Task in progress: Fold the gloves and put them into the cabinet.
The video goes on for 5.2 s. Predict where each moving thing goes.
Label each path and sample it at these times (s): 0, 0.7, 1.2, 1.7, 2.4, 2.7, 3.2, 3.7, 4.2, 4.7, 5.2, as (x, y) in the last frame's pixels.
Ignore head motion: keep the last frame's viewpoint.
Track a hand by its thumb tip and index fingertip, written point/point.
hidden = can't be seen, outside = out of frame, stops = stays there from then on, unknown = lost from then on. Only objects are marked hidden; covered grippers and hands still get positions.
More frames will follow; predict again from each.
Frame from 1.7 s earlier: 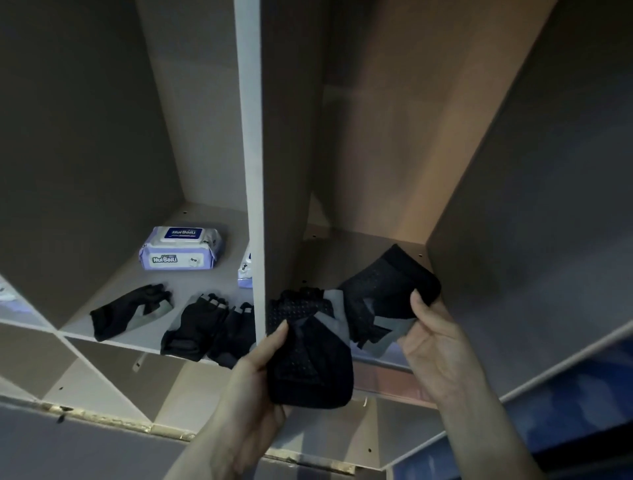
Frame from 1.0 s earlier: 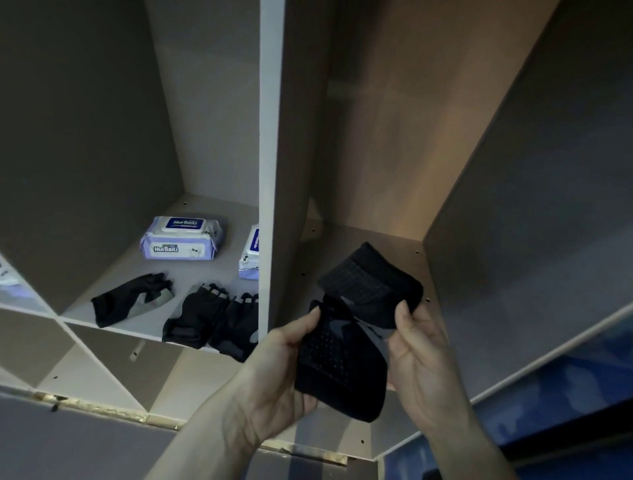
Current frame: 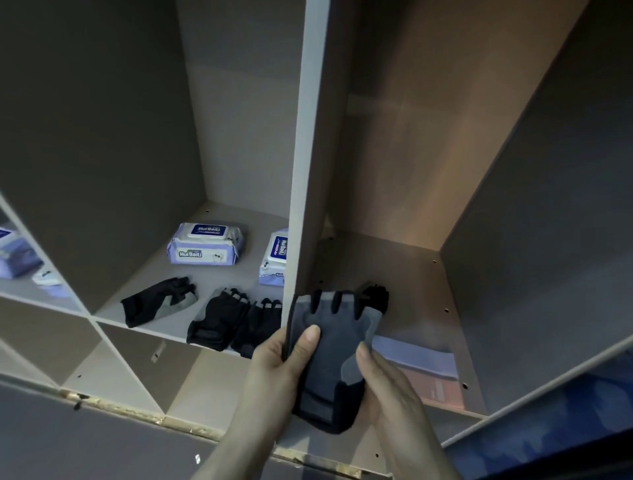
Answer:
grey-backed fingerless glove: (332, 358) (222, 345) (199, 321) (165, 304) (175, 308) stops
black fingerless glove: (158, 301) (158, 301) (166, 297) (128, 266) (164, 312) (164, 295) (254, 335) (316, 346) (325, 324) (348, 325) (342, 349)
black fingerless glove: (374, 298) (374, 298) (374, 298) (374, 298) (374, 298) (374, 298) (374, 298) (374, 298) (374, 300) (397, 279) (434, 294)
left hand: (319, 327)/(334, 327) (214, 342)/(207, 313) (154, 298)/(146, 279) (124, 260)/(122, 261) (154, 311)/(154, 310) (165, 289)/(167, 283) (253, 336)/(260, 310) (319, 346)/(318, 334) (329, 320)/(328, 317) (351, 316)/(352, 311) (337, 329)/(356, 329)
right hand: (350, 348)/(329, 335) (205, 344)/(220, 327) (197, 324)/(211, 301) (167, 307)/(177, 284) (192, 356)/(217, 328) (195, 301)/(210, 290) (263, 327)/(263, 311) (346, 318)/(345, 309) (357, 314)/(362, 300) (421, 289)/(421, 266) (438, 311)/(447, 292)

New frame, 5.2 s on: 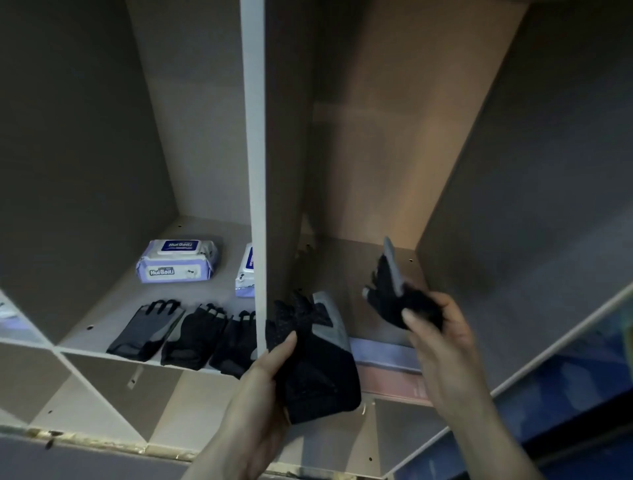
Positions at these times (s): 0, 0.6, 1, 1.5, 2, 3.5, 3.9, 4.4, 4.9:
black fingerless glove: (315, 358) (290, 369) (298, 356) (252, 349) hidden hidden hidden hidden hidden
black fingerless glove: (401, 295) (337, 345) (369, 333) (265, 347) (193, 403) (60, 301) stops
left hand: (306, 339)/(328, 337) (307, 344)/(320, 330) (292, 327)/(326, 326) (254, 314)/(291, 313) (131, 370)/(180, 361) (71, 366)/(84, 337) (91, 372)/(104, 347) (108, 366)/(121, 334) (124, 365)/(126, 366)
right hand: (403, 312)/(411, 292) (352, 345)/(332, 330) (361, 340)/(357, 320) (252, 417)/(245, 356) (191, 364)/(190, 349) (136, 305)/(132, 287) (99, 336)/(128, 333) (133, 346)/(165, 326) (130, 345)/(173, 327)

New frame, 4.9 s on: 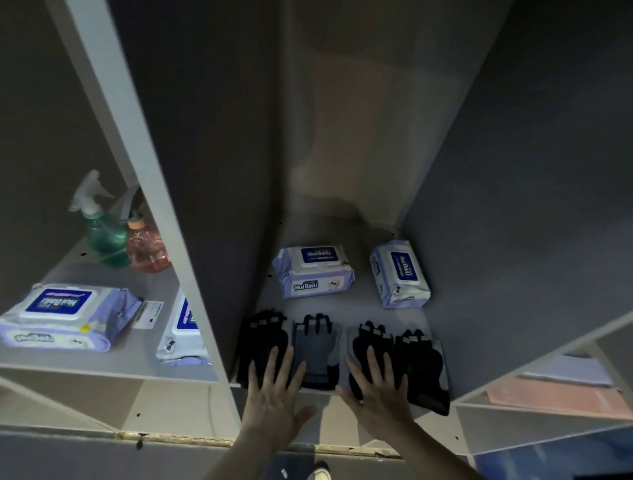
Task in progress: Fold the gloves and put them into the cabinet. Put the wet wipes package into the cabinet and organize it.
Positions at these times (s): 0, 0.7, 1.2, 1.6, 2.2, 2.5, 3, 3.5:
left hand: (314, 400)/(292, 393) (302, 393)/(305, 356) (290, 332)/(288, 315) (296, 289)/(276, 263) (295, 279)/(271, 261) (308, 277)/(281, 272) (327, 276)/(314, 279) (337, 281)/(316, 280)
right hand: (338, 386)/(346, 351) (326, 393)/(344, 354) (329, 339)/(328, 317) (315, 286)/(307, 240) (321, 300)/(329, 265) (313, 293)/(325, 270) (328, 278)/(332, 264) (375, 288)/(409, 255)

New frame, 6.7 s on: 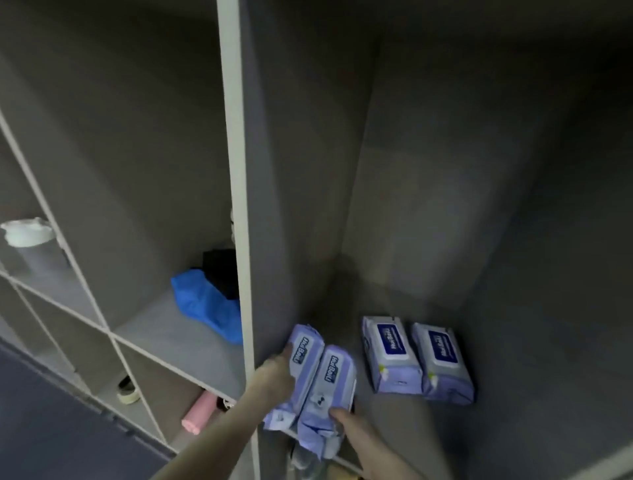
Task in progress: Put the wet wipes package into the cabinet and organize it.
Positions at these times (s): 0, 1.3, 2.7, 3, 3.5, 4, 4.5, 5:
purple wet wipes pack: (391, 353) (386, 348) (374, 396) stops
purple wet wipes pack: (442, 362) (442, 362) (438, 354) (436, 358) (418, 402) (415, 407) (418, 404) (438, 415)
left hand: (292, 366)/(287, 335) (341, 435)/(320, 386) (367, 418)/(361, 408) (367, 414)/(361, 407) (367, 411)/(359, 412) (367, 411)/(359, 409) (399, 425)/(398, 375) outside
right hand: (322, 412)/(327, 406) (374, 359)/(392, 330) (420, 368)/(432, 354) (425, 377)/(451, 351) (423, 421)/(428, 407) (417, 411)/(434, 392) (407, 437)/(432, 383) outside

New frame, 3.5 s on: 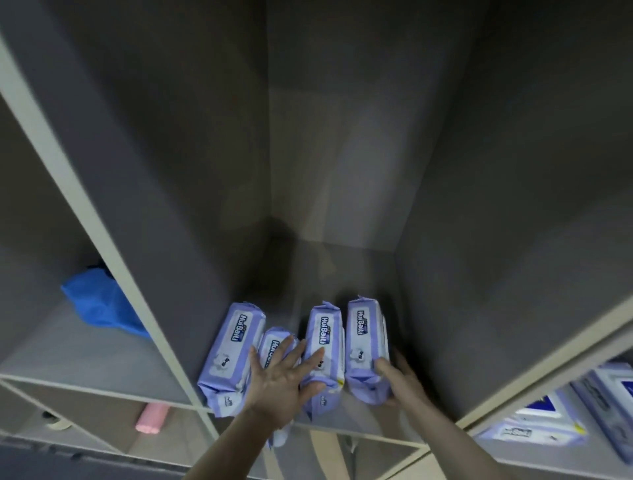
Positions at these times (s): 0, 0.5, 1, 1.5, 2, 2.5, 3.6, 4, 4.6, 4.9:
purple wet wipes pack: (536, 420) (536, 420) (536, 420) (536, 420) (558, 416) (549, 415) (544, 412) outside outside (273, 348)
purple wet wipes pack: (610, 406) (610, 406) (610, 406) (610, 406) (610, 406) (610, 406) (615, 427) (574, 445) outside (341, 371)
left hand: (319, 376)/(312, 376) (319, 376)/(312, 372) (350, 384)/(343, 335) outside/(503, 446) (553, 431)/(548, 377) (553, 433)/(520, 373) (537, 425)/(508, 366) outside/(602, 423) outside/(406, 462) (285, 349)/(252, 290)
right hand: (373, 367)/(376, 352) (367, 360)/(380, 336) (358, 395)/(376, 335) outside/(523, 423) outside/(620, 424) (604, 462)/(596, 405) outside/(629, 398) unknown

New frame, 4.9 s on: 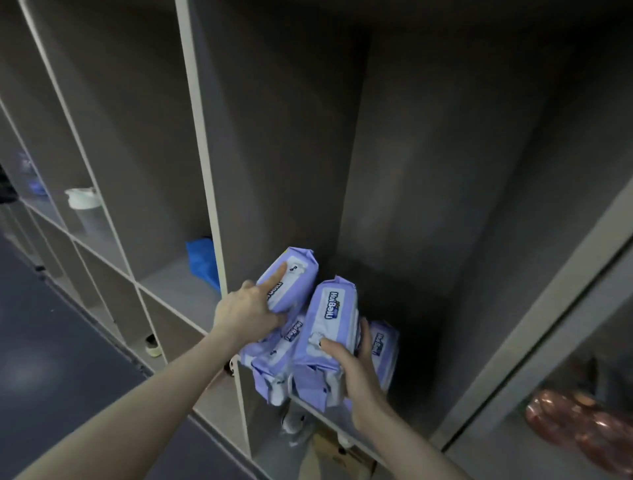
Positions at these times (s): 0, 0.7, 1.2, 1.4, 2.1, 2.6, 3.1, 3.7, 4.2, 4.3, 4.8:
purple wet wipes pack: (281, 297) (270, 297) (273, 290) (273, 287) (276, 294) stops
purple wet wipes pack: (325, 338) (310, 315) (312, 316) (310, 315) (307, 305) stops
left hand: (292, 307)/(283, 259) (276, 295)/(275, 291) (293, 294)/(298, 281) (303, 297)/(308, 282) (384, 378)/(405, 356) outside unknown
right hand: (321, 341)/(354, 312) (305, 308)/(326, 295) (310, 318)/(330, 299) (318, 315)/(343, 296) (394, 383)/(403, 349) outside unknown

